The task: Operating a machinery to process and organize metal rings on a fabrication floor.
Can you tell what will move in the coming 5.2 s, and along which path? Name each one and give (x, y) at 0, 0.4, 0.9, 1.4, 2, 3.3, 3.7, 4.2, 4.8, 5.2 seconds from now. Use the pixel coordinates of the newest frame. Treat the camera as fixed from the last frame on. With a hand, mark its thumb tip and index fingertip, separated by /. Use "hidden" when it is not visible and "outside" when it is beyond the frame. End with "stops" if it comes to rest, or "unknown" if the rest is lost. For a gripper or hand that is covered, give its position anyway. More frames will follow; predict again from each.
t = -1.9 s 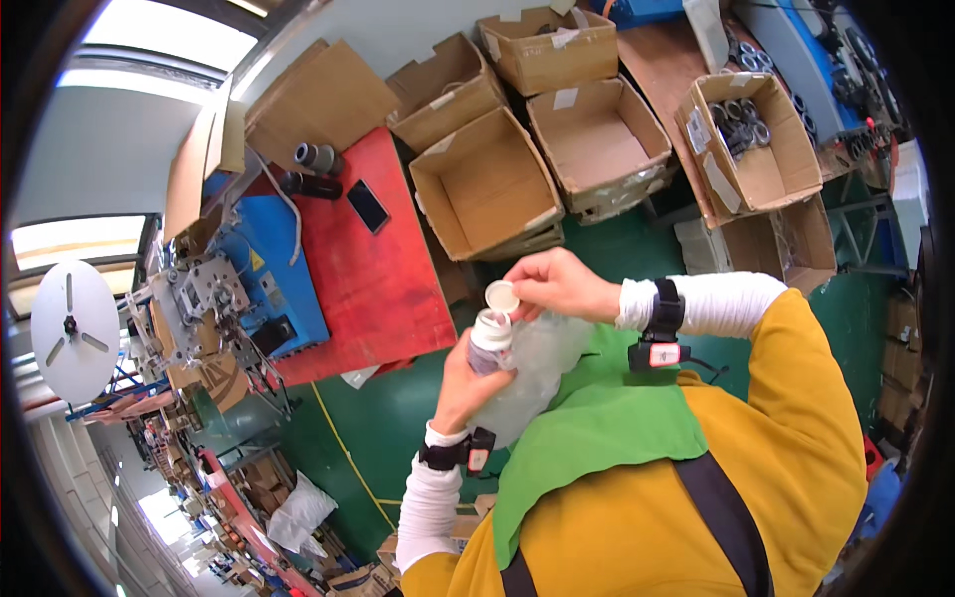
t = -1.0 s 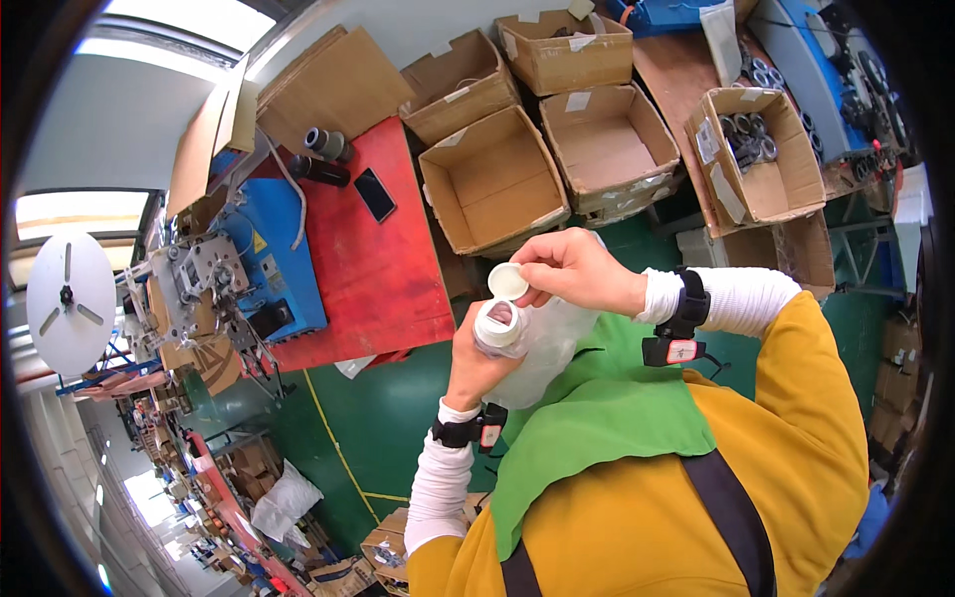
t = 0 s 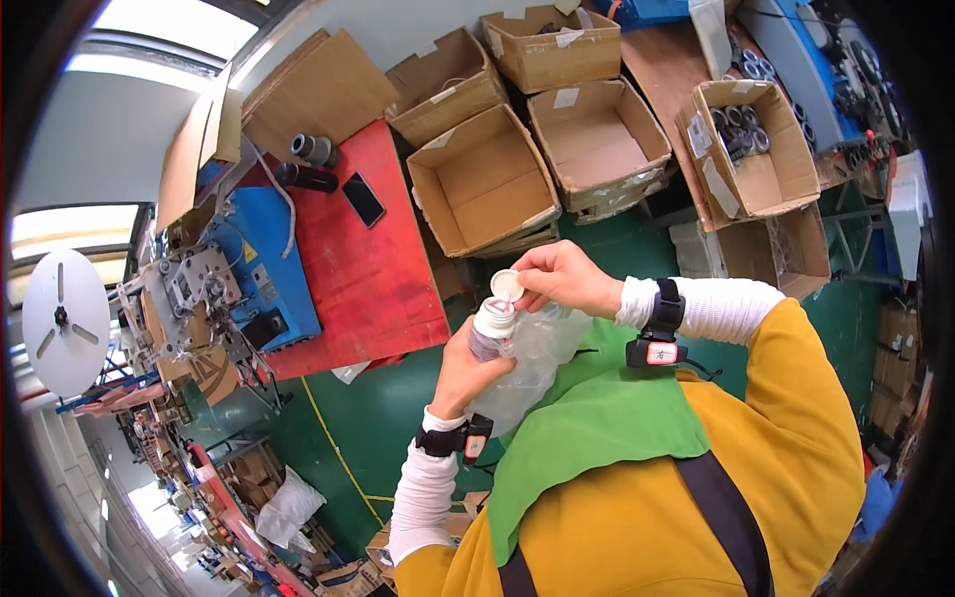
small white flip-top bottle: (492, 328) (478, 337) (451, 490) (423, 566) (396, 532) (451, 314) (493, 270) (444, 277) (410, 282) hidden
translucent plastic bag: (534, 364) (531, 361) (616, 446) (572, 431) (532, 419) (490, 270) (512, 290) (475, 281) (359, 281) (284, 202)
left hand: (512, 358)/(500, 323) (508, 365)/(490, 324) (515, 486)/(494, 423) (479, 536)/(481, 524) (453, 524)/(444, 474) (482, 312)/(440, 284) (478, 308)/(459, 278) (484, 295)/(487, 278) (333, 277)/(338, 267) (278, 200)/(282, 198)
right hand: (520, 276)/(511, 282) (511, 274)/(503, 285) (502, 432)/(482, 431) (476, 596)/(460, 580) (440, 512)/(406, 487) (483, 206)/(472, 199) (467, 228)/(458, 230) (496, 302)/(478, 281) (505, 189)/(504, 184) (738, 323)/(735, 323)

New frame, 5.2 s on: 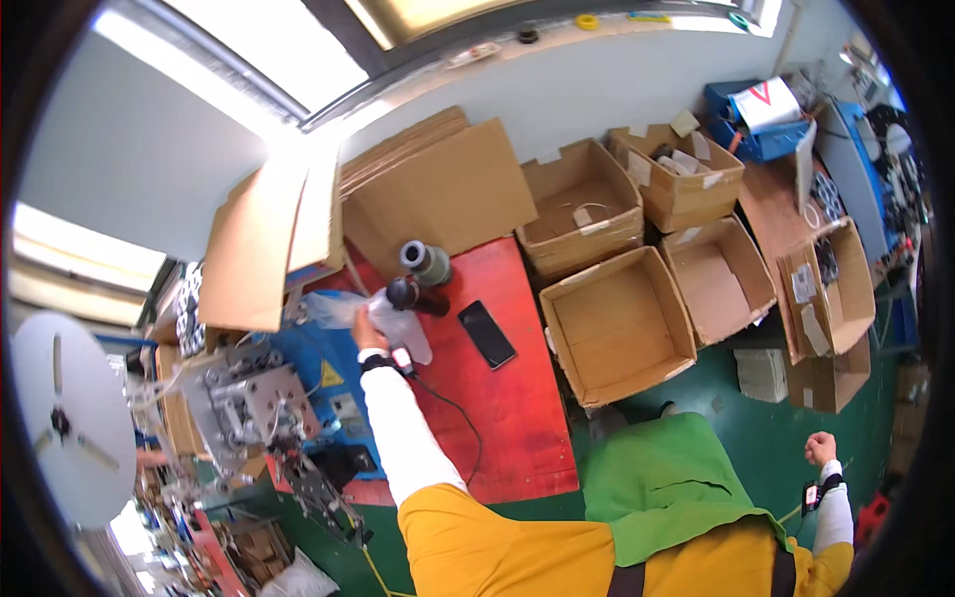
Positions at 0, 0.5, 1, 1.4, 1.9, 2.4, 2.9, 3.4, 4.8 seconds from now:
translucent plastic bag: (380, 318) (381, 312) (358, 295) (362, 316) (425, 363) (560, 161) (601, 199) hidden hidden
left hand: (364, 307)/(366, 305) (378, 314)/(368, 315) (378, 299)/(379, 297) (335, 326)/(342, 325) (392, 383)/(404, 368) (526, 182)/(532, 181) (660, 312)/(663, 314) (776, 452)/(770, 452) (863, 305)/(861, 303)
right hand: (809, 441)/(807, 441) (782, 504)/(779, 504) (777, 520)/(774, 520) (776, 477)/(774, 477) (764, 460)/(761, 460) (743, 516)/(740, 515) (714, 559)/(712, 557) (752, 550)/(751, 548) (879, 468)/(878, 470)

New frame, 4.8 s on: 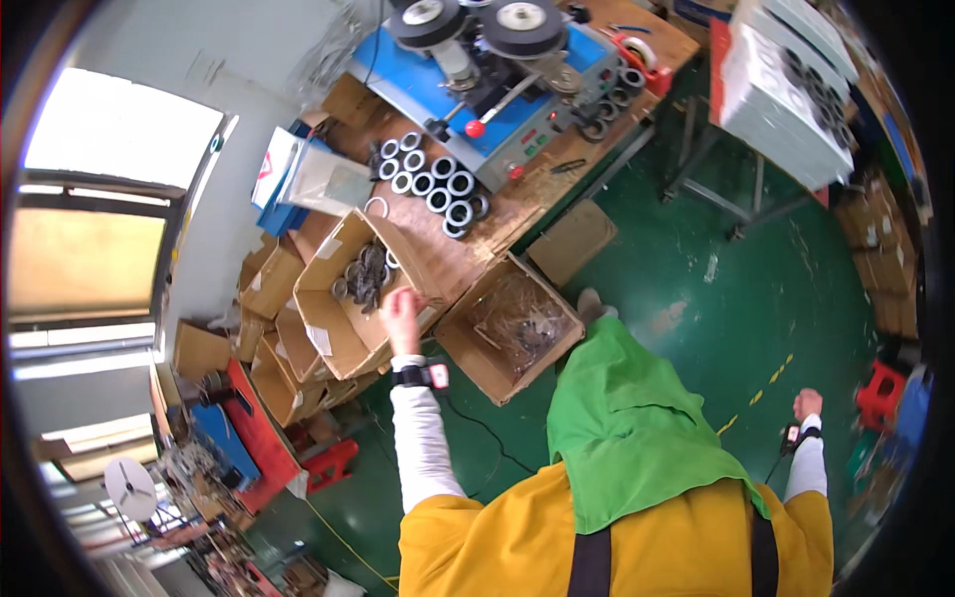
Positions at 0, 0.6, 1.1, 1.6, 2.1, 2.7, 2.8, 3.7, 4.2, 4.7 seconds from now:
gray knit work glove: (367, 278) (377, 282) (422, 247) (575, 158) (617, 137) (654, 149) (621, 121) (653, 115) hidden hidden
left hand: (407, 294)/(411, 290) (371, 289)/(370, 291) (393, 279)/(405, 288) (559, 179)/(565, 185) (610, 162)/(605, 163) (637, 128)/(635, 132) (646, 126)/(643, 129) (696, 118)/(694, 114) (686, 122)/(683, 121) (677, 115)/(673, 106)
right hand: (791, 396)/(790, 399) (799, 305)/(796, 306) (615, 210)/(605, 205) (611, 167)/(591, 141) (629, 138)/(622, 130) (668, 157)/(669, 158) (651, 138)/(648, 143) (636, 139)/(620, 147) (621, 70)/(598, 86) (636, 17)/(595, 21)

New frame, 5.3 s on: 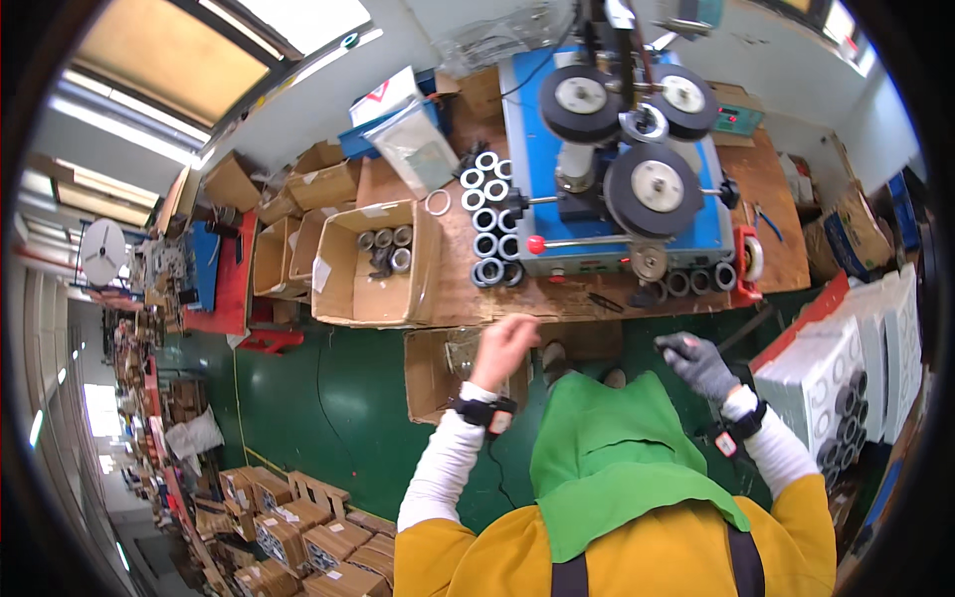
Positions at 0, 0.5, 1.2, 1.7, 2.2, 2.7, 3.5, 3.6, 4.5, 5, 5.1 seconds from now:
gray knit work glove: (380, 264) (384, 258) (445, 295) (657, 366) (698, 355) (687, 346) (693, 354) (688, 357) (671, 346) hidden hidden
left hand: (529, 327)/(534, 324) (395, 269)/(394, 266) (397, 276)/(411, 278) (614, 330)/(615, 344) (666, 377)/(672, 377) (663, 351)/(670, 331) (679, 351)/(690, 344) (678, 359)/(689, 354) (669, 313)/(667, 331) (657, 307)/(672, 311) (647, 302)/(678, 301)
right hand: (667, 355)/(661, 344) (671, 350)/(659, 371) (612, 366)/(610, 362) (649, 381)/(650, 367) (675, 377)/(680, 361) (670, 386)/(676, 381) (670, 393)/(675, 387) (672, 390)/(676, 385) (687, 346)/(682, 345) (676, 390)/(672, 382) (674, 389)/(669, 384)

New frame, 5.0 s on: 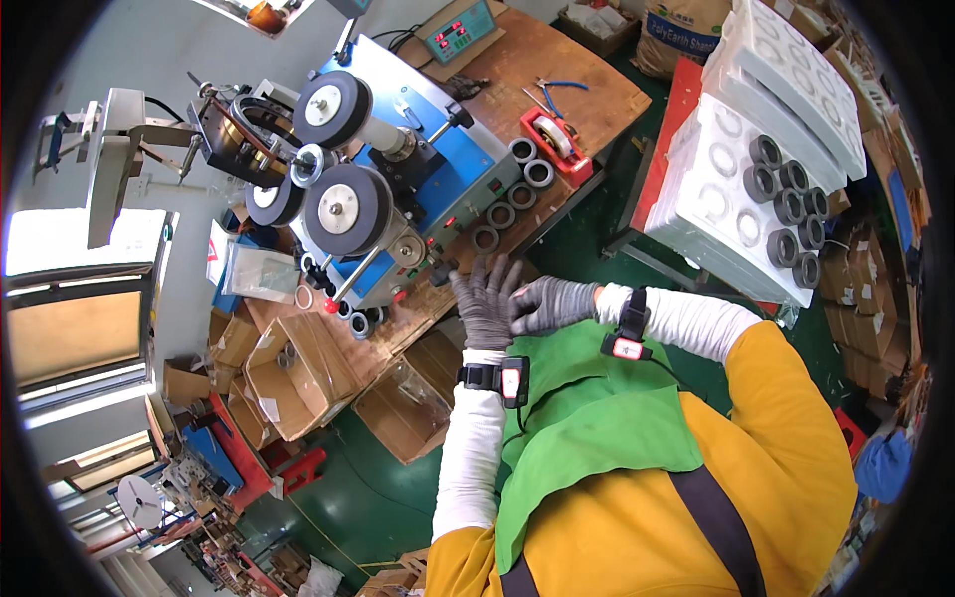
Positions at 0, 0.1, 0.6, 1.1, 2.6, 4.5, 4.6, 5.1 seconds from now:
black roller on swing arm with red-knob lever: (342, 209) (342, 209) (342, 209) (342, 209) (342, 209) (341, 278) (313, 280) (313, 280)
tape-wrapped metal ring: (307, 164) (307, 164) (307, 164) (307, 164) (307, 164) (307, 164) (307, 164) (327, 181)
left hand: (454, 272)/(488, 255) (437, 279)/(476, 248) (431, 304)/(459, 269) (400, 314)/(425, 298) (403, 301)/(429, 282) (419, 330)/(421, 320) (349, 255)/(340, 232) (329, 175)/(332, 168)
right hand: (517, 332)/(516, 322) (519, 329)/(520, 324) (520, 361)/(527, 358) (553, 255)/(537, 286) (523, 209)/(526, 236) (337, 165)/(345, 176) (338, 164)/(345, 179) (308, 166)/(317, 154)

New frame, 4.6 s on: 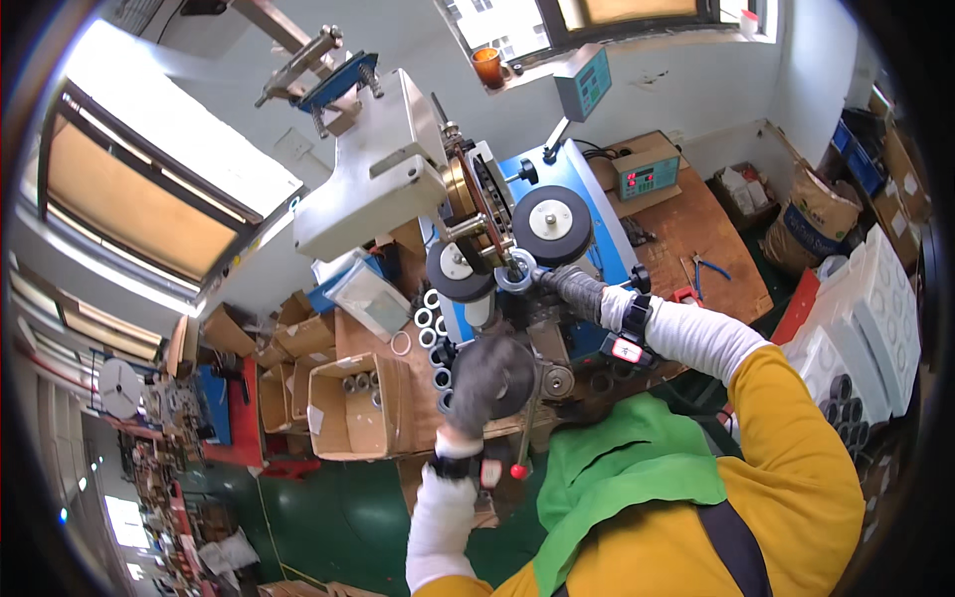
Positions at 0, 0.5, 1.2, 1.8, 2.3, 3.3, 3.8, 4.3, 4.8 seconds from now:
tape-wrapped metal ring: (515, 270) (516, 283) (532, 284) (537, 312) (606, 404) (435, 430) stops
strip of clear tape: hidden hidden hidden (519, 271) (560, 309) (573, 450) hidden hidden hidden
dark metal ring: hidden hidden hidden hidden hidden hidden (823, 406) (828, 412) (570, 337)
left hand: (516, 366)/(517, 342) (512, 274)/(515, 266) (520, 276)/(520, 267) (542, 310)/(543, 299) (616, 407)/(605, 394) (443, 425)/(437, 427) (428, 425)/(436, 422) (449, 481)/(450, 483) (414, 498)/(415, 495)
right hand: (532, 273)/(529, 287) (509, 262)/(517, 253) (517, 259)/(522, 244) (535, 295)/(543, 285) (572, 327)/(581, 325) (667, 448)/(662, 462) (815, 420)/(837, 424) (810, 403)/(829, 387) (578, 354)/(565, 314)

